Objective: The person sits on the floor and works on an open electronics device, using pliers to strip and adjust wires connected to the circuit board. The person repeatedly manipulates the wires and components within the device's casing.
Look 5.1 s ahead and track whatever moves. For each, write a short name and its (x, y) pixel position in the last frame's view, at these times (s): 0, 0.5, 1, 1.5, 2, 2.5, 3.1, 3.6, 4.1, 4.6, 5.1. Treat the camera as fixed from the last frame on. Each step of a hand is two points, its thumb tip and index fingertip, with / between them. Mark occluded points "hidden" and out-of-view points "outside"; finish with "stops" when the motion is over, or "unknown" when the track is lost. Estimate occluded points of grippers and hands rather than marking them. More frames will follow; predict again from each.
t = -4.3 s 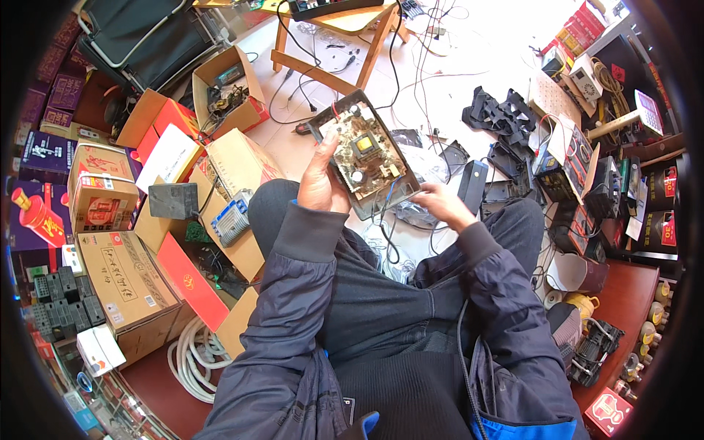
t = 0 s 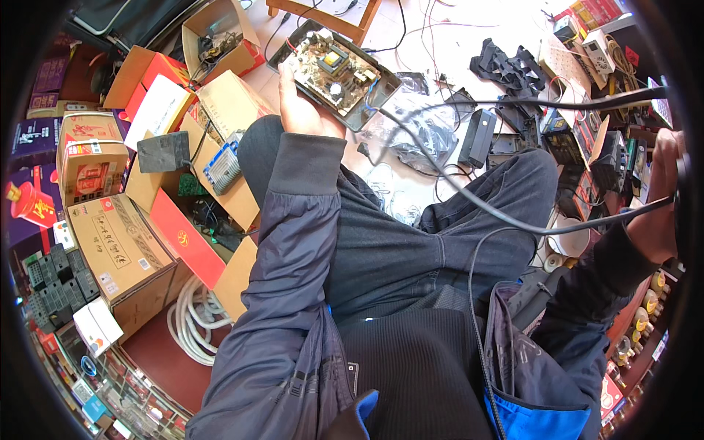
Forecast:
open black charger case with circuit board: (334, 75) (331, 72) (335, 71) (337, 73) (337, 71) (341, 66) (355, 56) (359, 55) (355, 54) (351, 55) (353, 49)
black power cable: hidden (456, 174) (430, 145) (387, 137) (381, 118) (380, 128) (388, 134) (390, 133) (390, 132) (382, 117) (383, 117)
left hand: (279, 64)/(308, 46) (275, 66)/(304, 47) (281, 65)/(309, 45) (285, 65)/(313, 47) (287, 65)/(314, 47) (328, 64)/(332, 44) (377, 94)/(357, 48) (369, 97)/(364, 49) (366, 101)/(353, 49) (362, 101)/(348, 52) (369, 102)/(351, 49)

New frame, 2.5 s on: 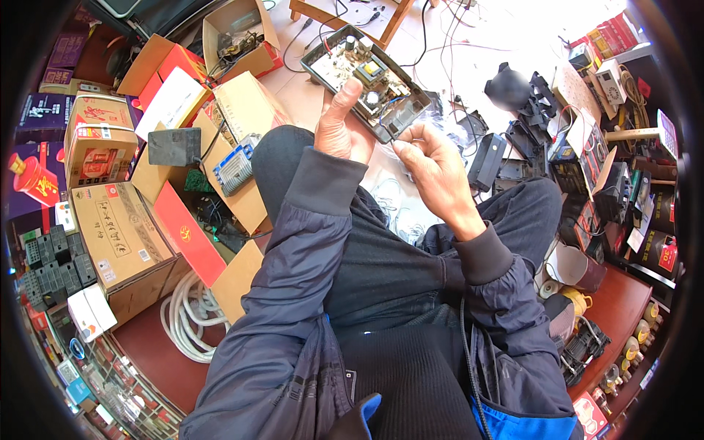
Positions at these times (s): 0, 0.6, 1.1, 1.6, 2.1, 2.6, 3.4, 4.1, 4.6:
open black charger case with circuit board: (365, 82) (380, 75) (384, 75) (380, 73) (376, 73) (379, 67) (380, 65) (402, 86) (422, 85)
black power cable: (397, 148) (404, 155) (406, 154) (406, 154) (401, 138) (402, 139) (405, 137) (413, 178) (404, 179)
left hand: (354, 81)/(358, 59) (399, 116)/(382, 66) (391, 118)/(389, 68) (387, 121)/(378, 67) (382, 120)/(372, 69) (390, 123)/(376, 66) (391, 122)/(381, 66) (389, 141)/(397, 90) (397, 122)/(403, 97)
right hand: (399, 145)/(400, 147) (408, 139)/(407, 145) (414, 143)/(408, 148) (412, 148)/(414, 147) (407, 148)/(411, 140) (409, 138)/(414, 135) (402, 145)/(412, 134) (440, 128)/(434, 118) (445, 125)/(432, 117)

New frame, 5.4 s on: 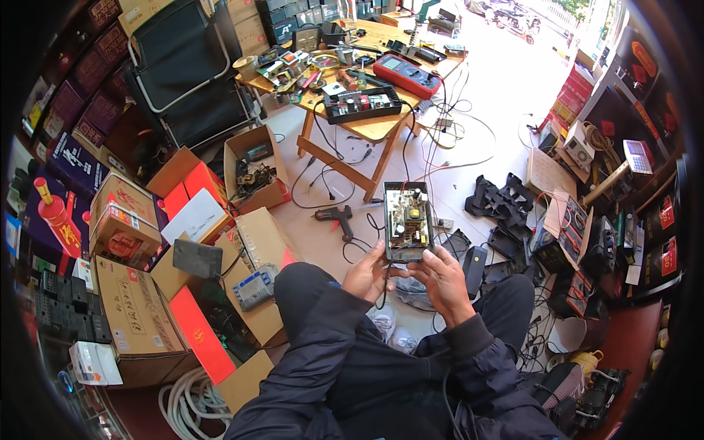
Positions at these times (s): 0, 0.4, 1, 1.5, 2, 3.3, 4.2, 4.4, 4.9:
open black charger case with circuit board: (408, 221) (394, 227) (376, 226) (375, 226) (374, 226) (311, 210) (326, 213) (324, 216) (335, 216)
black power cable: (384, 295) (390, 291) (394, 285) (388, 276) (400, 285) (385, 253) (381, 274) (378, 275) (379, 282)
left hand: (377, 242)/(400, 246) (364, 234)/(405, 238) (346, 232)/(389, 225) (350, 235)/(387, 226) (349, 235)/(384, 224) (281, 222)/(315, 201) (300, 224)/(334, 208) (297, 225)/(337, 211) (309, 226)/(348, 215)
right hand: (427, 252)/(419, 245) (418, 259)/(408, 253) (403, 266)/(398, 264) (382, 280)/(385, 275) (400, 269)/(403, 268) (407, 318)/(409, 304) (434, 218)/(437, 208) (448, 221)/(452, 210) (476, 220)/(478, 211)

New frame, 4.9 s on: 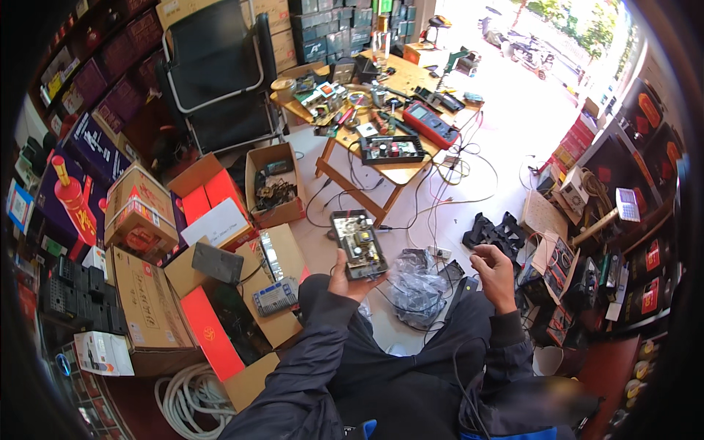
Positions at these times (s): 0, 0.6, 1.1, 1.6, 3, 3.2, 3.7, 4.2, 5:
open black charger case with circuit board: (359, 243) (370, 244) (378, 237) (390, 236) (348, 227) (345, 224) (337, 216) (342, 221) (343, 224)
black power cable: (389, 301) hidden hidden hidden (401, 276) (392, 267) (384, 257) (386, 262) hidden
dark-handled wire stripping pliers: hidden hidden hidden hidden (390, 93) (390, 93) (390, 93) (390, 93) (434, 178)
left hand: (337, 250)/(368, 243) (352, 249)/(380, 244) (363, 242)/(390, 240) (373, 240)/(399, 239) (320, 234)/(359, 227) (317, 231)/(355, 224) (311, 224)/(347, 216) (315, 228)/(355, 223) (321, 231)/(353, 222)
right hand: (473, 258)/(475, 251) (441, 254)/(441, 249) (437, 257)/(437, 253) (450, 262)/(450, 257) (506, 235)/(507, 230) (477, 208)/(478, 202) (437, 175)/(441, 168) (370, 107)/(397, 86) (434, 197)/(433, 186)

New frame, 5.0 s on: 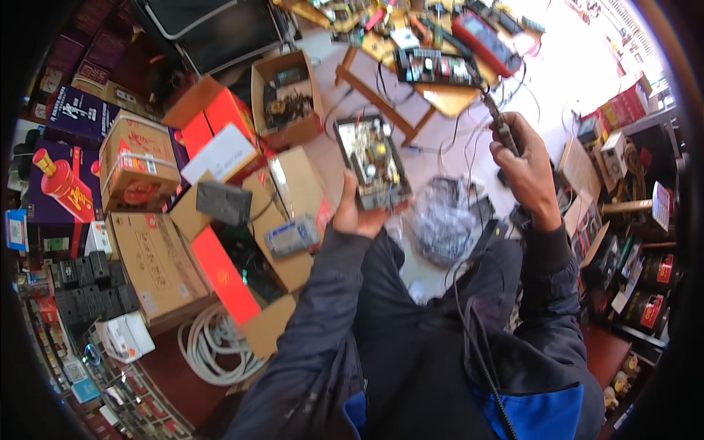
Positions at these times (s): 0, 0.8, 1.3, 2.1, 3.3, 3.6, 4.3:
open black charger case with circuit board: (372, 162) (395, 170) (394, 171) (386, 170) (392, 171) (395, 175) (390, 171)
dark-handled wire stripping pliers: (499, 122) (452, 214) (438, 202) (458, 192) (432, 209) (432, 207) (451, 195)
left hand: (344, 172)/(384, 158) (365, 166)/(406, 160) (362, 165)/(408, 161) (346, 160)/(393, 151) (372, 171)/(404, 159) (376, 174)/(407, 161) (361, 168)/(398, 158)
right hand: (497, 149)/(496, 132) (490, 225)/(486, 203) (480, 203)/(469, 184) (497, 201)/(486, 173) (474, 208)/(459, 190) (477, 202)/(454, 184) (490, 197)/(477, 176)

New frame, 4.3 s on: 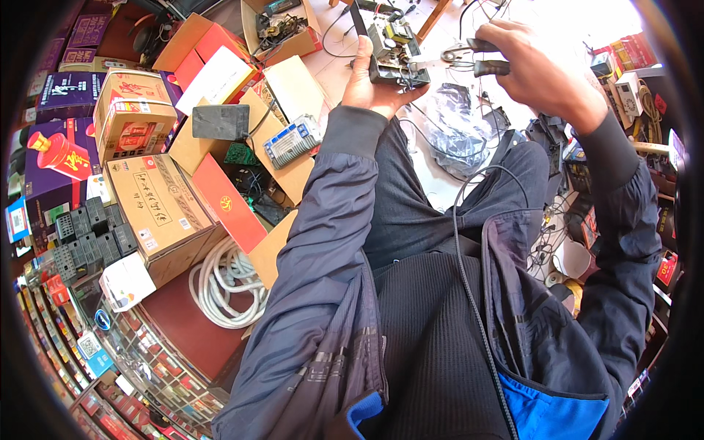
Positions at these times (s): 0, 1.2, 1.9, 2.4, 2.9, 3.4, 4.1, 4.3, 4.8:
dark-handled wire stripping pliers: (460, 59) (472, 110) (463, 115) (468, 113) (480, 106) (482, 101) (473, 95) (463, 86) (450, 74)
left hand: (356, 39)/(398, 37) (339, 43)/(384, 35) (335, 43)/(384, 37) (338, 43)/(381, 37) (342, 42)/(382, 36) (343, 42)/(382, 37) (354, 40)/(391, 39) (360, 41)/(394, 39) (368, 41)/(402, 41)
right hand: (503, 61)/(484, 38) (486, 147)/(480, 142) (476, 151)/(468, 145) (478, 147)/(473, 141) (489, 122)/(495, 97) (494, 119)/(498, 94) (496, 116)/(493, 78) (495, 100)/(486, 65) (493, 83)/(475, 49)

